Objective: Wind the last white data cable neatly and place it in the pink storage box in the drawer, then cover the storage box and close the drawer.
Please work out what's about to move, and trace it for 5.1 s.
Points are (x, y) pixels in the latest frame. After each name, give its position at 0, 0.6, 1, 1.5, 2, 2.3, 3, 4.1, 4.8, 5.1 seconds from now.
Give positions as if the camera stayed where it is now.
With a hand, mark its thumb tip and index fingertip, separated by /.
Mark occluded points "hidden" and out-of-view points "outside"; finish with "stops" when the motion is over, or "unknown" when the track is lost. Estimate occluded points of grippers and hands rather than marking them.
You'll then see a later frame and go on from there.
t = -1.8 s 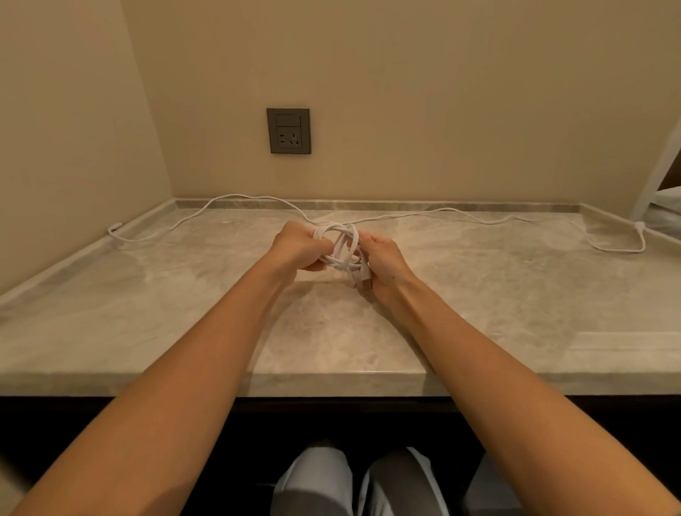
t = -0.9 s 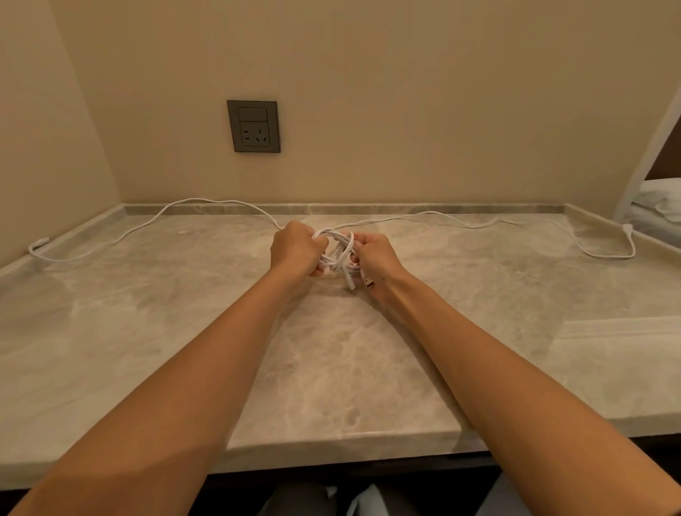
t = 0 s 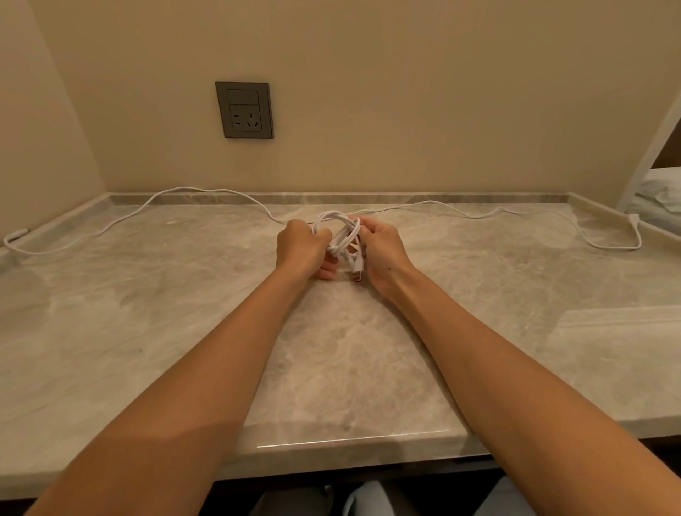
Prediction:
white data cable: (340, 237) (415, 298) hidden outside outside outside outside outside hidden hidden
left hand: (322, 237)/(333, 249) (368, 252)/(372, 265) (574, 396)/(602, 426) outside outside outside outside outside (506, 270)/(503, 278) (521, 244)/(515, 246)
right hand: (357, 232)/(339, 229) (405, 275)/(394, 253) (618, 413)/(609, 387) outside outside outside outside outside (543, 279)/(536, 286) (571, 244)/(574, 235)

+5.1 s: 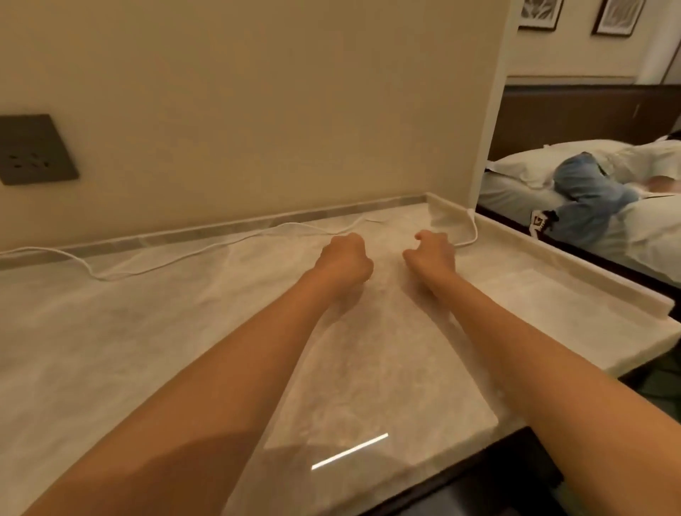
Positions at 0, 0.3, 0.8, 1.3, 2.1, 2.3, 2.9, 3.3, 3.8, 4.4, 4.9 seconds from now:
white data cable: (160, 266) (182, 257) (166, 264) (166, 267) (156, 282) (118, 286) (107, 272) (168, 274) (169, 272) (172, 301) (258, 261)
left hand: (359, 261)/(359, 262) (356, 242)/(369, 229) (276, 236)/(262, 252) (87, 210)/(98, 242) (206, 293)/(183, 321) (170, 266)/(161, 279) (155, 241)/(161, 261) (227, 310)/(215, 332) (219, 278)/(220, 296) (169, 237)/(157, 265) (195, 277)/(207, 286)
right hand: (411, 250)/(416, 239) (415, 242)/(408, 242) (291, 257)/(287, 259) (55, 359)/(55, 422) (257, 231)/(234, 227) (227, 237)/(204, 250) (70, 250)/(22, 407) (258, 202)/(194, 193) (272, 194)/(227, 216) (222, 207)/(207, 268) (175, 196)/(89, 287)

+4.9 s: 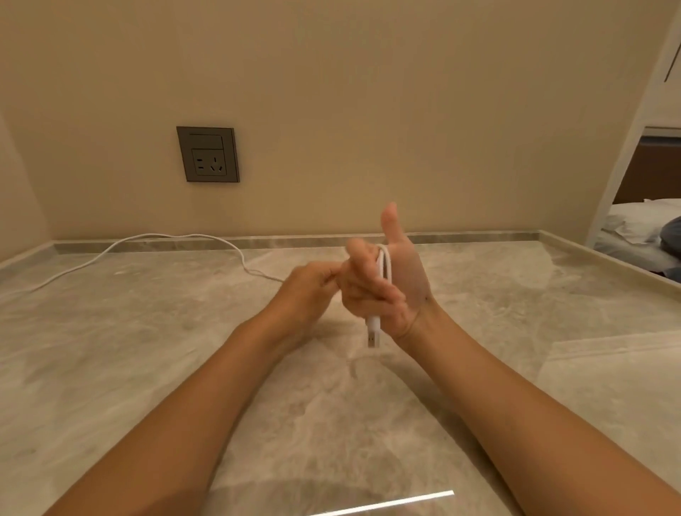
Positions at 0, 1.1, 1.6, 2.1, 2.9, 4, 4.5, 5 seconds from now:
white data cable: (375, 275) (357, 297) (377, 280) (403, 275) (383, 290) (363, 294) (376, 308) (337, 306)
left hand: (351, 276)/(357, 287) (348, 227)/(311, 250) (354, 278)/(362, 290) (393, 307)/(370, 333) (359, 290)/(367, 305) (350, 236)/(339, 271) (371, 298)/(384, 299) (334, 255)/(360, 274)
right hand: (375, 197)/(332, 263) (362, 221)/(335, 296) (379, 203)/(331, 257) (432, 204)/(381, 247) (396, 201)/(352, 247) (341, 219)/(317, 304) (326, 229)/(360, 267) (317, 236)/(353, 294)

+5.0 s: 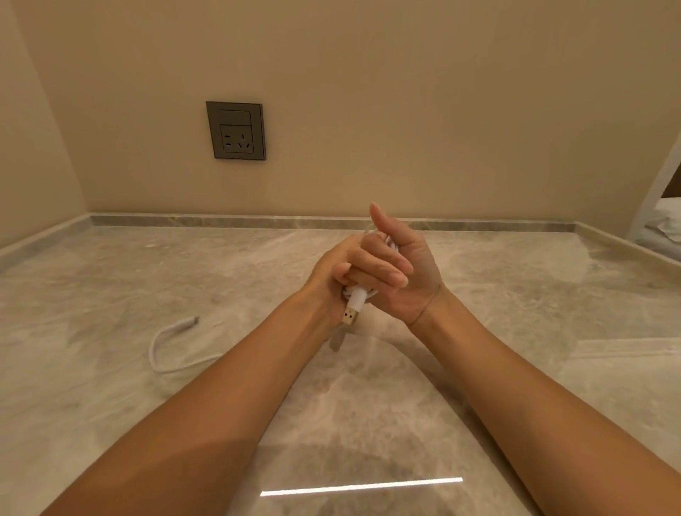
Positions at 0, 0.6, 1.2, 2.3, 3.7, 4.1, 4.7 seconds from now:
white data cable: (364, 287) (370, 278) (340, 261) (347, 286) (374, 253) (349, 284) (354, 247)
left hand: (361, 237)/(387, 257) (370, 236)/(358, 274) (307, 223)/(307, 251) (347, 237)/(344, 249) (359, 268)/(341, 285) (362, 237)/(347, 247) (323, 243)/(321, 267)
right hand: (347, 215)/(382, 275) (384, 219)/(378, 261) (353, 231)/(355, 248) (352, 255)/(349, 279) (396, 245)/(383, 259) (350, 260)/(354, 287) (360, 233)/(355, 251)

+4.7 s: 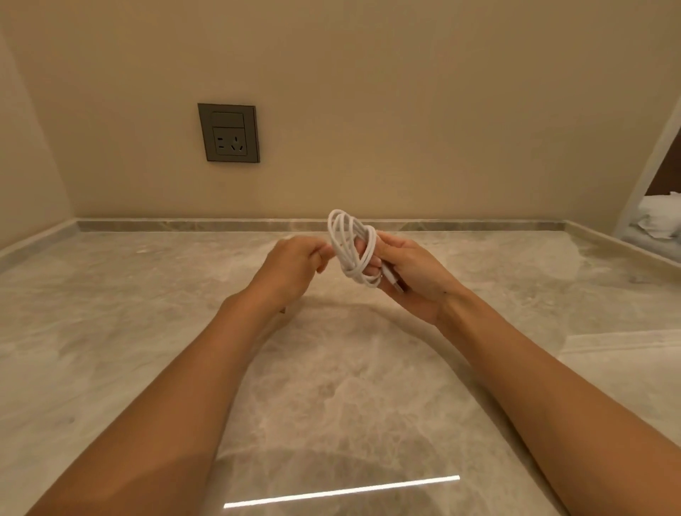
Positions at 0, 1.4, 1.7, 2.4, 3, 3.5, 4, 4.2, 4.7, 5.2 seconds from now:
white data cable: (354, 249) (364, 282) (366, 282) (368, 283) (359, 286) (352, 285) (353, 285) (360, 280) (356, 257) (375, 264)
left hand: (322, 246)/(321, 269) (356, 260)/(338, 236) (355, 256)/(338, 220) (349, 260)/(354, 272) (343, 271)/(353, 271) (330, 271)/(347, 282) (361, 268)/(364, 285) (366, 280)/(363, 286) (354, 260)/(348, 284) (355, 289)/(329, 292)
right hand: (360, 234)/(355, 253) (359, 257)/(362, 281) (366, 264)/(365, 282) (366, 271)/(358, 275) (365, 275)/(353, 279) (356, 270)/(351, 274) (357, 269)/(350, 275) (357, 264)/(348, 266) (377, 252)/(361, 249) (394, 275)/(374, 260)

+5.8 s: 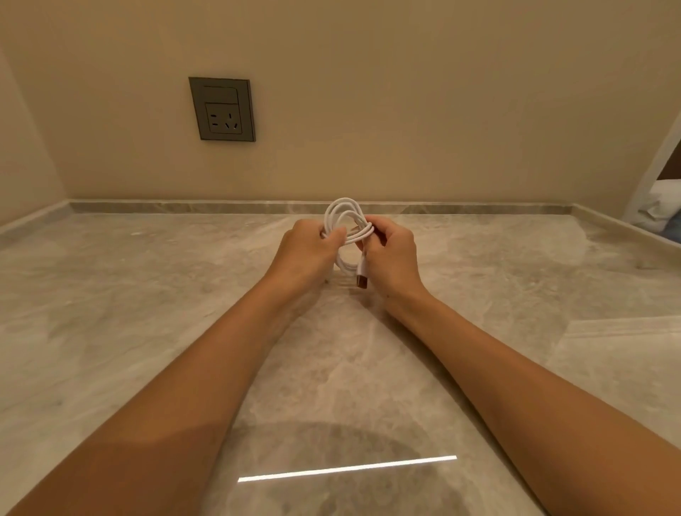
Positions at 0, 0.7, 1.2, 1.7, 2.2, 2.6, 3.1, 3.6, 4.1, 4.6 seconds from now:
white data cable: (348, 235) (327, 240) (318, 243) (320, 256) (320, 251) (323, 249) (355, 268) (553, 323) outside outside
left hand: (345, 227)/(337, 251) (304, 207)/(303, 205) (299, 210)/(304, 202) (305, 232)/(303, 244) (294, 228)/(300, 242) (301, 222)/(307, 229) (326, 247)/(337, 245) (521, 299)/(532, 295) outside outside
right hand: (364, 232)/(348, 223) (336, 228)/(315, 223) (324, 228)/(312, 244) (322, 233)/(316, 251) (324, 235)/(310, 252) (324, 238)/(309, 248) (349, 247)/(342, 258) (550, 311)/(536, 302) outside outside

